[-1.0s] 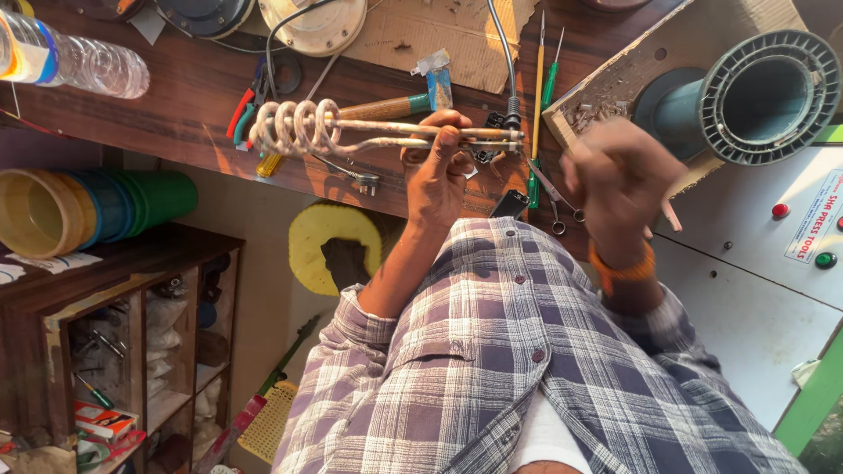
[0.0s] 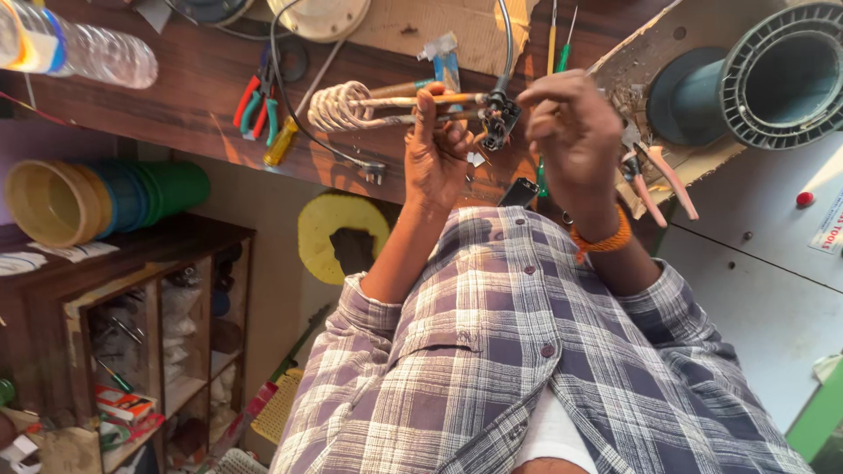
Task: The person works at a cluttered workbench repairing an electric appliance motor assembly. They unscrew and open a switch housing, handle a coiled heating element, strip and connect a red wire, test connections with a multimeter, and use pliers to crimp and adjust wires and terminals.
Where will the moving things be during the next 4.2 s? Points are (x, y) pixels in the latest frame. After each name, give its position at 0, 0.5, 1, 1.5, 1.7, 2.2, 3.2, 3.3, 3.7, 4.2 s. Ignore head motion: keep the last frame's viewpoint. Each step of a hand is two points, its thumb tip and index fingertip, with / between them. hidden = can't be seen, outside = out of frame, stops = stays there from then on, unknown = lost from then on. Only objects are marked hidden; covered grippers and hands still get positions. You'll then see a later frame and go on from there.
coiled metal immersion heating element: (393, 109) (397, 104) (391, 122) (397, 125) (393, 116) (397, 100) (391, 99) (389, 96) (385, 85) (395, 70)
left hand: (417, 101)/(440, 89) (431, 100)/(446, 89) (445, 112)/(455, 97) (456, 119)/(458, 97) (450, 108)/(457, 92) (471, 101)/(476, 92) (449, 94)/(457, 87) (452, 92)/(459, 86) (444, 77)/(450, 72) (453, 73)/(460, 69)
right hand: (536, 120)/(528, 99) (481, 124)/(494, 92) (504, 111)/(504, 90) (511, 107)/(512, 94) (506, 111)/(513, 94) (548, 93)/(527, 103) (531, 144)/(533, 96) (524, 149)/(529, 96) (519, 133)/(508, 108) (544, 117)/(529, 111)

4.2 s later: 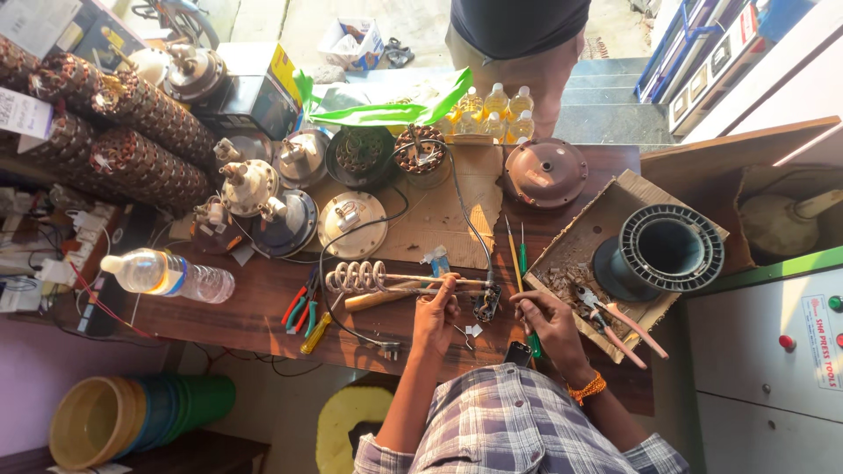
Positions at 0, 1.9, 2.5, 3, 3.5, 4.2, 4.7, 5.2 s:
coiled metal immersion heating element: (406, 282) (402, 302) (409, 296) (417, 274) (408, 249) (428, 224) (431, 220) (395, 222)
left hand: (449, 279)/(454, 277) (445, 299)/(449, 293) (459, 298)/(462, 294) (466, 284)/(470, 282) (456, 274)/(464, 267) (452, 239)/(457, 228) (435, 225)/(441, 212) (406, 233)/(416, 217)
right hand: (524, 303)/(512, 300) outside (690, 344)/(698, 329) (524, 290)/(523, 278) (495, 288)/(490, 276) (496, 282)/(483, 275) (493, 288)/(482, 281) (526, 302)/(518, 300)

